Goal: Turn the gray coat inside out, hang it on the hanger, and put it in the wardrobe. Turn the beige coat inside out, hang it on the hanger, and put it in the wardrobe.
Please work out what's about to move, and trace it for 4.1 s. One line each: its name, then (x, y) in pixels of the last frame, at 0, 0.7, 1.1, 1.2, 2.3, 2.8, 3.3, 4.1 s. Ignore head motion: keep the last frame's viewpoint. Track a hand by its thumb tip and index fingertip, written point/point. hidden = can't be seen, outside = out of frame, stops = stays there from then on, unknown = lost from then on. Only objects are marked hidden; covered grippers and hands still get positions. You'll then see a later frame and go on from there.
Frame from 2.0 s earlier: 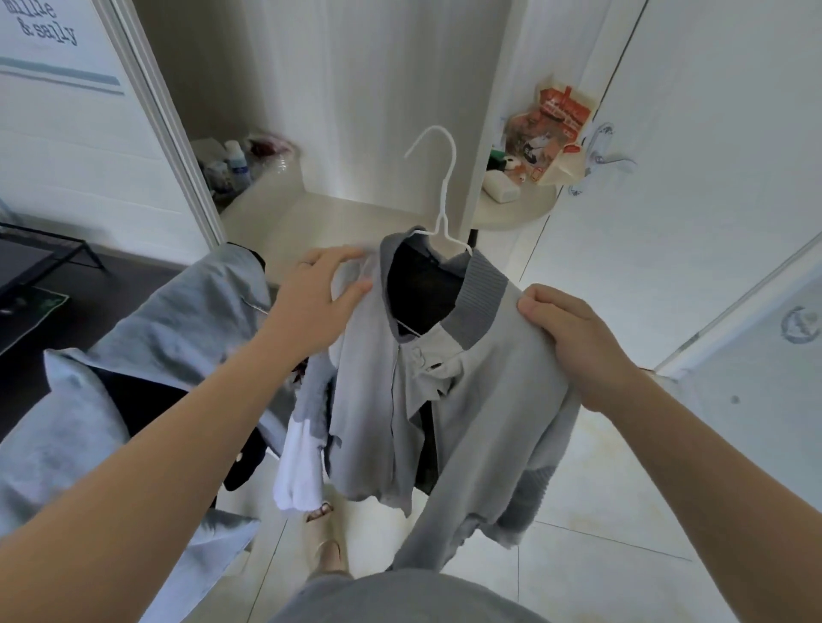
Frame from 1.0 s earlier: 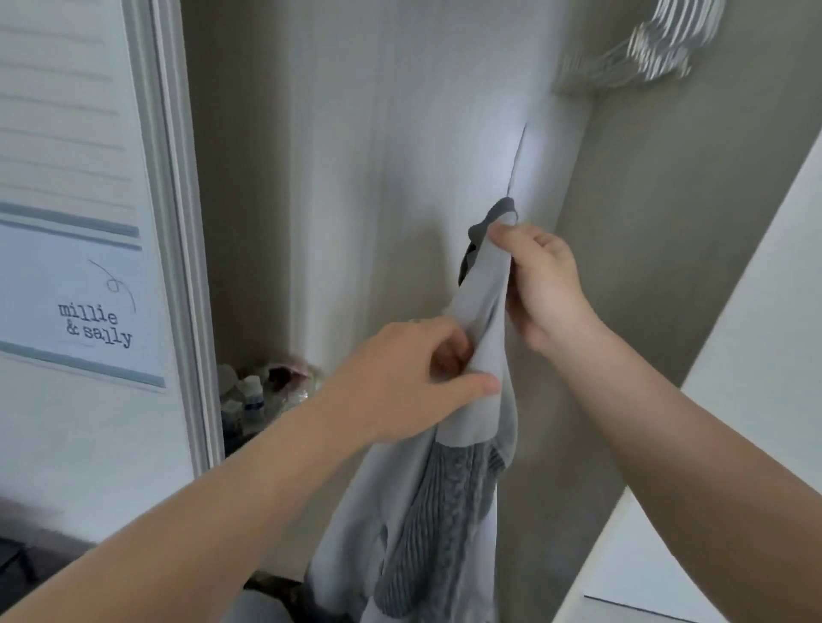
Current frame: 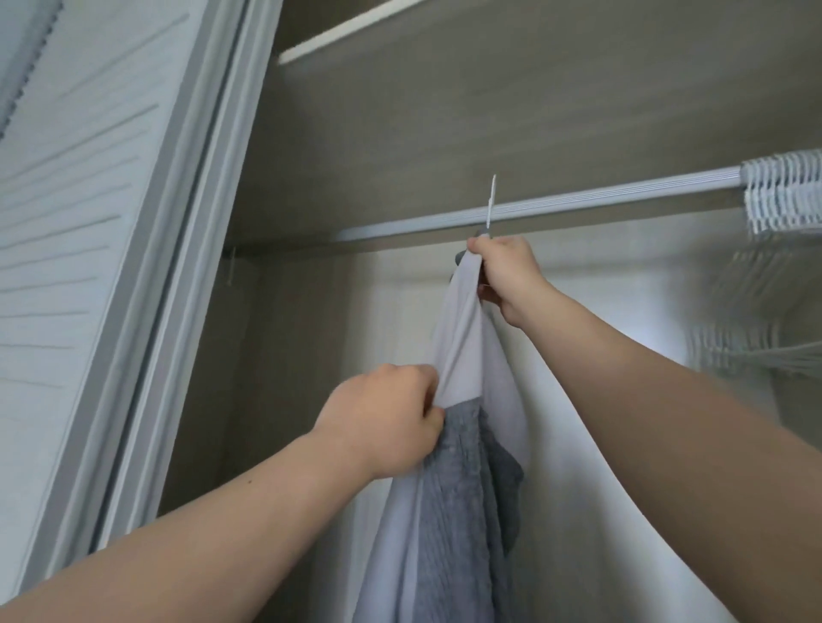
gray coat with knit panels: (456, 450) (398, 458) (370, 479) (357, 475) (208, 489) (256, 484) outside hidden
white wire hanger: (488, 231) (435, 265) (396, 281) (373, 281) (249, 289) (262, 307) hidden hidden
left hand: (439, 403)/(420, 406) (416, 468)/(374, 443) (334, 475)/(324, 452) (313, 468)/(307, 449) (203, 426)/(199, 417) (248, 518)/(253, 441) unknown
right hand: (468, 245)/(469, 252) (375, 292)/(415, 300) (359, 317)/(376, 314) (346, 318)/(361, 316) (231, 335)/(234, 323) (280, 417)/(280, 374) unknown

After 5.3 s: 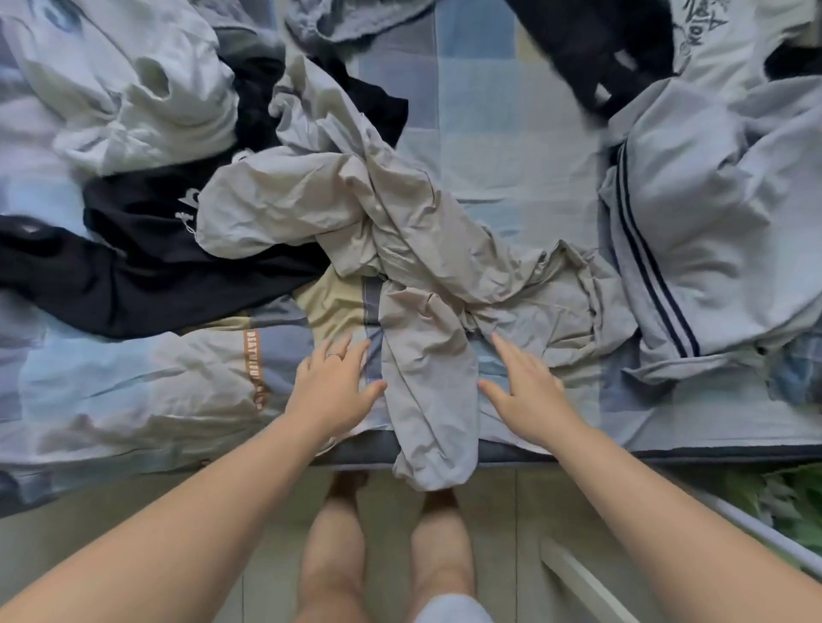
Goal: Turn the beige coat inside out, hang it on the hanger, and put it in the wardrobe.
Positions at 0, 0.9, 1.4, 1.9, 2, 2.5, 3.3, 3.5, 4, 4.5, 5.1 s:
beige zip coat: (417, 257) (371, 248) (404, 302) (528, 416) (625, 500) hidden hidden hidden hidden hidden hidden
left hand: (383, 375)/(364, 334) (280, 239)/(292, 221) (309, 350)/(319, 336) (412, 453)/(366, 444) (476, 524)/(420, 465) unknown
right hand: (478, 373)/(492, 328) (342, 191)/(342, 174) (416, 296)/(424, 296) outside outside unknown

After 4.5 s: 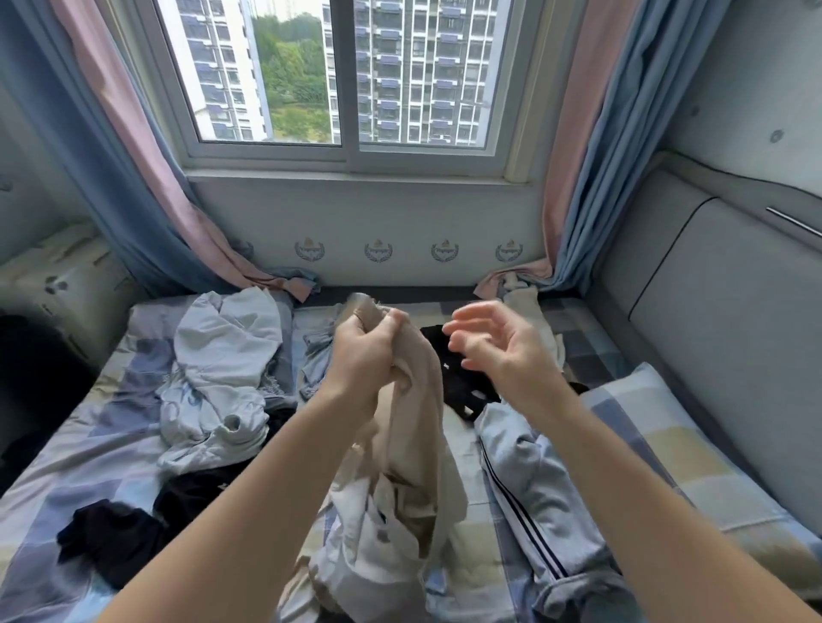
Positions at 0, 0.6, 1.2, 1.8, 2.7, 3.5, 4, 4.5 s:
beige zip coat: (398, 462) (391, 469) (404, 462) (444, 503) (402, 493) (428, 472) (498, 499) (472, 468)
left hand: (396, 311)/(404, 318) (400, 303)/(406, 312) (374, 300)/(378, 303) (463, 443)/(464, 454) (431, 322)/(447, 343) (390, 319)/(392, 312) (484, 479)/(484, 463) (429, 466)/(445, 456)
right hand: (454, 337)/(455, 320) (434, 390)/(452, 401) (513, 450)/(506, 460) (494, 334)/(484, 327) (416, 421)/(433, 376) (498, 462)/(486, 464) (497, 362)/(479, 348) (534, 332)/(503, 329)

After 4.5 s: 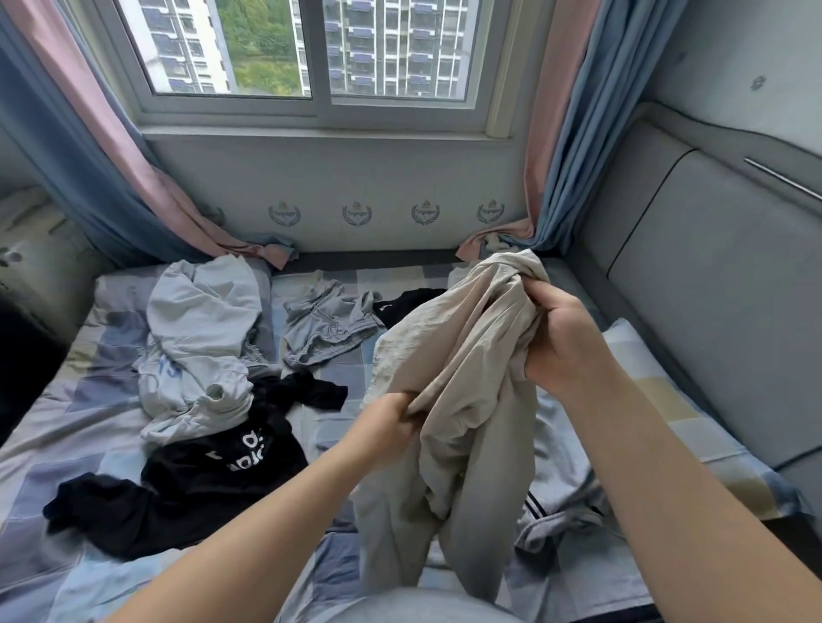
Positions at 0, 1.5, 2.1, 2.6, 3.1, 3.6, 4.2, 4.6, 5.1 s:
beige zip coat: (456, 417) (450, 448) (399, 418) (364, 436) (362, 440) (444, 426) (399, 443) (409, 429) (429, 452)
left hand: (414, 419)/(429, 409) (444, 409)/(443, 390) (376, 319)/(380, 331) (354, 321)/(367, 328) (373, 319)/(376, 325) (336, 334)/(339, 346) (382, 392)/(374, 374) (326, 359)/(334, 402) (410, 463)/(395, 479)
right hand: (516, 281)/(484, 279) (446, 335)/(432, 334) (467, 381)/(459, 378) (466, 362)/(482, 332) (429, 378)/(432, 390) (503, 354)/(504, 365) (435, 366)/(433, 372) (472, 358)/(448, 358) (479, 371)/(463, 354)

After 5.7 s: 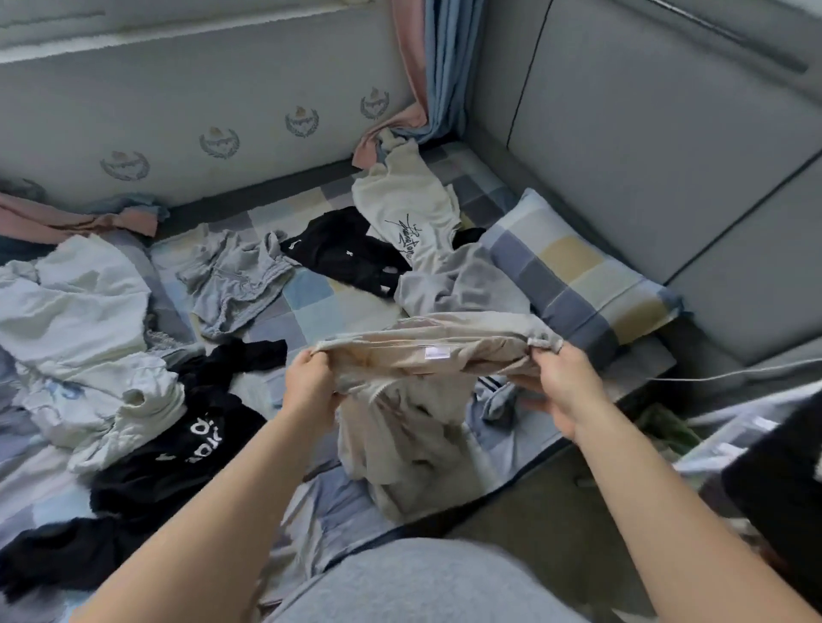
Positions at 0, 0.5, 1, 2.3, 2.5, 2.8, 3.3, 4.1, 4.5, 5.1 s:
beige zip coat: (417, 385) (408, 490) outside hidden hidden hidden hidden hidden hidden hidden
left hand: (325, 364)/(341, 351) (360, 399)/(346, 476) outside unknown
right hand: (533, 345)/(516, 339) (555, 515)/(523, 502) outside unknown

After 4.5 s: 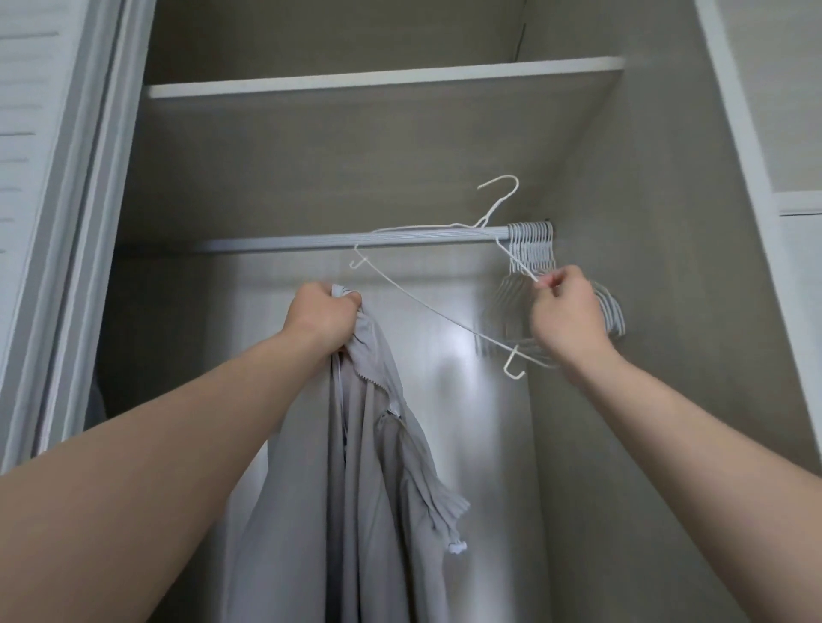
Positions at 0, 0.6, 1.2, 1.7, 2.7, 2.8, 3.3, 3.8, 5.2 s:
beige zip coat: (347, 469) (324, 605) outside hidden hidden hidden hidden hidden hidden
white wire hanger: (465, 263) (625, 477) hidden hidden hidden hidden hidden hidden hidden
left hand: (351, 298)/(356, 310) (338, 349)/(340, 365) (592, 432)/(602, 492) unknown
right hand: (544, 284)/(536, 284) (627, 386)/(622, 394) unknown

